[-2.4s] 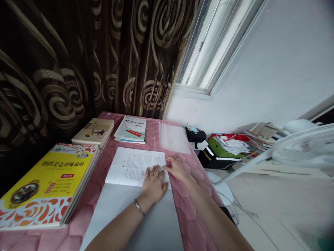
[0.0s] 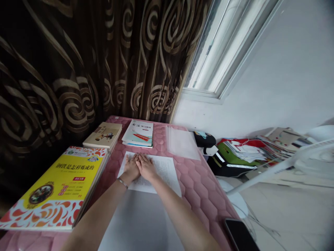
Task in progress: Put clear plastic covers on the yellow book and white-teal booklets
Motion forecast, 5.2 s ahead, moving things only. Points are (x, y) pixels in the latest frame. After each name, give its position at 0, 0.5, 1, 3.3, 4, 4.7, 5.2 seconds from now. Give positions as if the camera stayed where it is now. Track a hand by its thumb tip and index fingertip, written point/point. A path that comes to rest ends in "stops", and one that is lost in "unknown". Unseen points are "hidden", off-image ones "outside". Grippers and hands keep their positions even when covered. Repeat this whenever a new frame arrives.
white-teal calligraphy booklet in clear cover: (148, 192) (148, 192) (146, 192) (163, 190) (169, 194) (169, 191) (145, 190)
left hand: (141, 164)/(144, 157) (137, 160)/(132, 151) (135, 160)/(133, 152) (139, 224)/(142, 224) (111, 197)/(127, 192) (167, 223)/(170, 205) outside
right hand: (138, 161)/(139, 155) (165, 164)/(168, 159) (161, 163)/(166, 158) (189, 162)/(190, 163) (209, 189)/(203, 186) unknown

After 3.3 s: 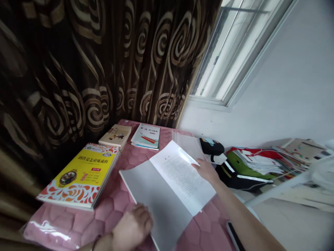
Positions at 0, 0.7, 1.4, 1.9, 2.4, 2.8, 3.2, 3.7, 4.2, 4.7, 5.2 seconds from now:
white-teal calligraphy booklet in clear cover: (168, 187) (174, 191) (173, 188) (151, 187) (152, 185) (152, 185) (153, 186) (153, 184) stops
left hand: (145, 213)/(148, 214) (121, 188)/(135, 186) (170, 216)/(173, 201) outside (132, 181)/(133, 176) (132, 183)/(134, 177) (132, 183)/(134, 176) (130, 181)/(130, 177) (131, 181)/(131, 179) (133, 181)/(132, 180) (134, 184)/(135, 177)
right hand: (193, 164)/(194, 165) (212, 190)/(207, 188) unknown

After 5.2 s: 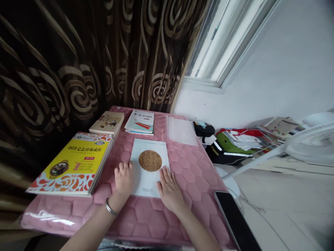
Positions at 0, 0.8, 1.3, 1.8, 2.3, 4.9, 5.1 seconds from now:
left hand: (129, 169)/(130, 163) (141, 178)/(139, 165) (142, 176)/(140, 165) (144, 146)/(143, 140) (131, 161)/(128, 156) stops
right hand: (157, 182)/(160, 169) (144, 172)/(145, 163) (158, 149)/(161, 143) stops

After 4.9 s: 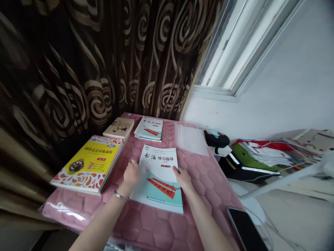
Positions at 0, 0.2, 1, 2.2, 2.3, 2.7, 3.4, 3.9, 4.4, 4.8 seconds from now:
white-teal calligraphy booklet in clear cover: (158, 176) (158, 175) (158, 176) (159, 176) (159, 175) (159, 176) (158, 173) (158, 173) (157, 166) (157, 166)
left hand: (137, 165)/(134, 163) (138, 163)/(136, 162) (155, 156)/(153, 148) (155, 157)/(153, 149) (160, 165)/(157, 155) (147, 186)/(145, 172) (141, 180)/(144, 172) (135, 170)/(140, 165) (137, 165)/(141, 160) (141, 168)/(148, 164)

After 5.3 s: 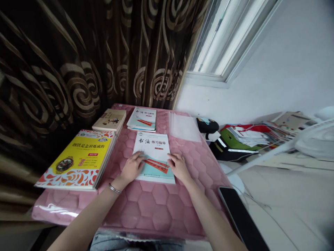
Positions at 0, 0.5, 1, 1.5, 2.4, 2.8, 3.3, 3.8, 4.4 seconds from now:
left hand: (142, 162)/(145, 158) (131, 165)/(129, 161) (131, 166)/(129, 162) (130, 168)/(131, 163) (130, 169)/(133, 166) (147, 184)/(151, 177) (136, 181)/(140, 176) (131, 181)/(134, 173) (128, 181)/(133, 176)
right hand: (170, 160)/(167, 154) (171, 165)/(171, 171) (173, 169)/(173, 176) (173, 171)/(175, 178) (174, 174)/(172, 172) (156, 183)/(156, 179) (164, 183)/(163, 180) (177, 184)/(174, 182) (176, 185)/(174, 183)

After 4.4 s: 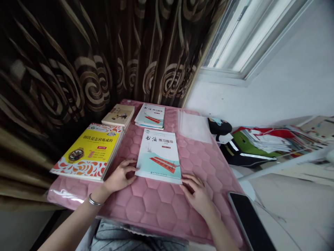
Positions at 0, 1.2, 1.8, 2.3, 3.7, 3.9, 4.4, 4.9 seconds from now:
white-teal calligraphy booklet in clear cover: (159, 155) (159, 154) (159, 155) (154, 158) (164, 150) stops
left hand: (134, 176)/(139, 171) (139, 176)/(142, 172) (164, 180)/(165, 175) (149, 178)/(153, 175) (145, 155)/(145, 149) (146, 161)/(146, 152) (160, 165)/(161, 159) (156, 163)/(158, 159)
right hand: (182, 184)/(180, 183) (180, 183)/(177, 179) (166, 140)/(164, 138) (167, 137)/(169, 135) (190, 156)/(188, 153) (190, 156)/(188, 152) (177, 159)/(177, 155) (167, 165)/(168, 160)

